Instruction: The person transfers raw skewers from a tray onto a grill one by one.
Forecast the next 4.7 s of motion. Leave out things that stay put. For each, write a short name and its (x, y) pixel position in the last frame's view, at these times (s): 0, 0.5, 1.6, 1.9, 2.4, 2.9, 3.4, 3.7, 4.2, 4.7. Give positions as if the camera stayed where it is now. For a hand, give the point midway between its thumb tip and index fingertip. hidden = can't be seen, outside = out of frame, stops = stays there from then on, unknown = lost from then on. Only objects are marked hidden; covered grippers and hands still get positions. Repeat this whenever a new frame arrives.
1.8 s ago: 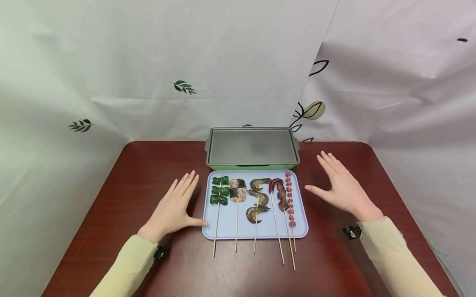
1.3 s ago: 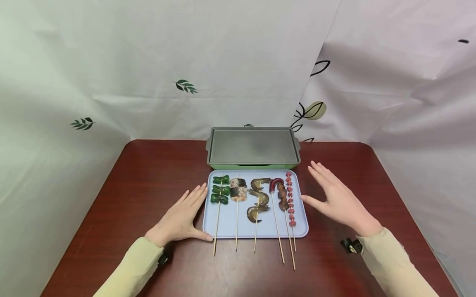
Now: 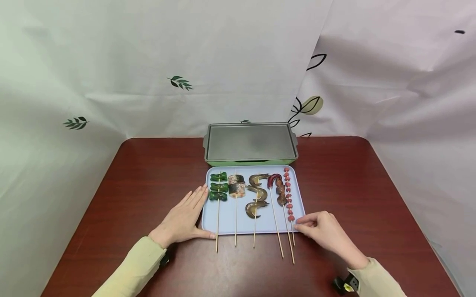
red sausage slice skewer: (289, 205) (290, 205) (298, 188) (302, 156) (292, 143) (290, 148) stops
right hand: (293, 228) (291, 232) (305, 220) (305, 188) (296, 166) (293, 167) (297, 161) (302, 161) (306, 184) (299, 207)

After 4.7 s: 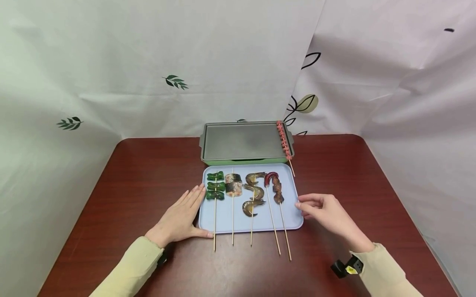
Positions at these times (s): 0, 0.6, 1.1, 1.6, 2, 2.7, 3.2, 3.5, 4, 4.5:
brown meat skewer: (279, 199) (279, 199) (279, 198) (279, 198) (281, 196) (283, 150) (276, 133) (274, 133) (272, 136) (272, 137)
right hand: (296, 204) (285, 226) (281, 230) (281, 232) (288, 232) (291, 187) (281, 160) stops

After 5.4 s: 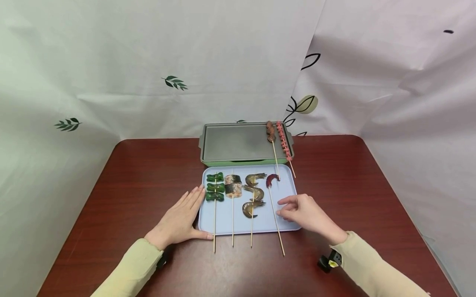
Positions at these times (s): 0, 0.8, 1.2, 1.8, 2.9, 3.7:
dark red octopus tentacle skewer: (269, 186) (269, 186) (268, 185) (270, 184) (255, 164) (253, 128)
right hand: (275, 211) (271, 218) (273, 215) (278, 215) (267, 202) (259, 157)

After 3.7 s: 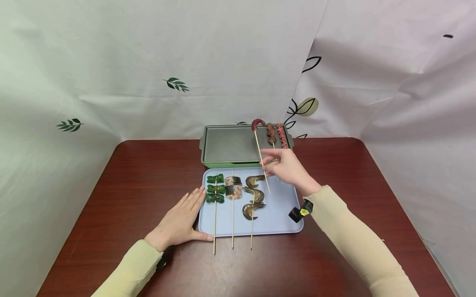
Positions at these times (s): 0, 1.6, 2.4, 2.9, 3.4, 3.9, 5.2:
right hand: (259, 159) (260, 153) (263, 192) (261, 219) (254, 234) (248, 234) (259, 233)

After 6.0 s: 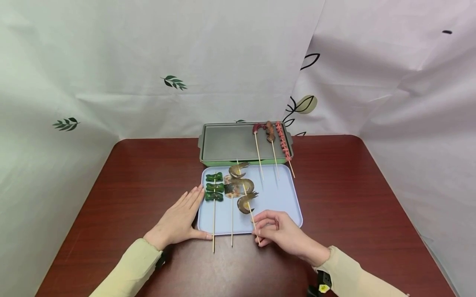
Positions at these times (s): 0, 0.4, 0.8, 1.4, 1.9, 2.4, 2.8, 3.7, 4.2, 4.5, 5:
shrimp skewer: (247, 198) (246, 183) (243, 158) (243, 143) (243, 144) stops
right hand: (251, 231) (248, 215) (245, 191) (242, 169) (242, 165) (242, 166) (244, 162) (246, 166) (244, 181) (241, 196) (235, 215)

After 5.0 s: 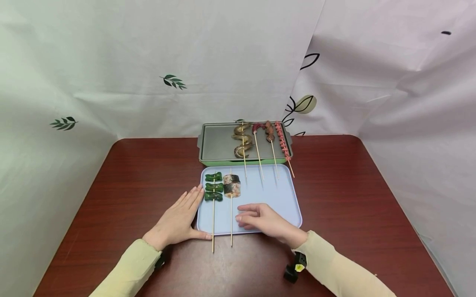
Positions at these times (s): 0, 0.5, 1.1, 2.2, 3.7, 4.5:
fish chunk skewer: (232, 191) (232, 191) (233, 192) (236, 190) (224, 173) (224, 137)
right hand: (234, 215) (231, 219) (232, 218) (235, 220) (229, 209) (222, 164)

